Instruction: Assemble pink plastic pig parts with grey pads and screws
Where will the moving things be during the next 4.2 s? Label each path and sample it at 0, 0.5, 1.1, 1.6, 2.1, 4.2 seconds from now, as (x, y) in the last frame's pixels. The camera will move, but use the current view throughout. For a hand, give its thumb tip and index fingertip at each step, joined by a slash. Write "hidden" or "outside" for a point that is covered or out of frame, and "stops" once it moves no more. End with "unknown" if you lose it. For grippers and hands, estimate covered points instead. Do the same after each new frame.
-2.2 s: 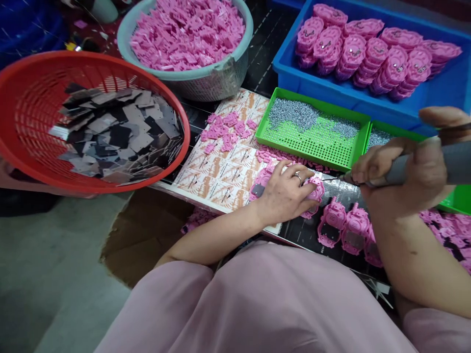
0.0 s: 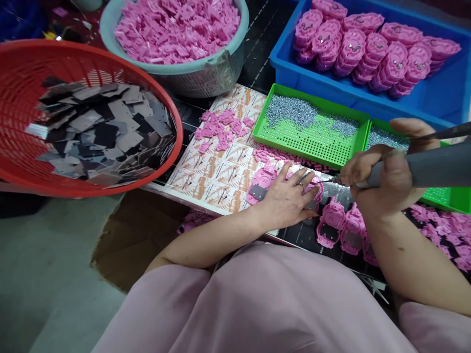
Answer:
grey electric screwdriver: (419, 169) (419, 164) outside (442, 93) (444, 140) hidden
pink plastic pig part with grey pad: (313, 194) (312, 194) (297, 185) (297, 185) hidden hidden
pink plastic pig part with dark pad: (330, 223) (330, 223) (329, 210) (326, 199) stops
left hand: (317, 213)/(319, 189) (317, 212)/(318, 189) (334, 237)/(338, 203) (330, 217)/(332, 185) stops
right hand: (386, 158)/(400, 128) (357, 159)/(371, 141) (442, 82)/(442, 76) (409, 77)/(409, 74) outside unknown

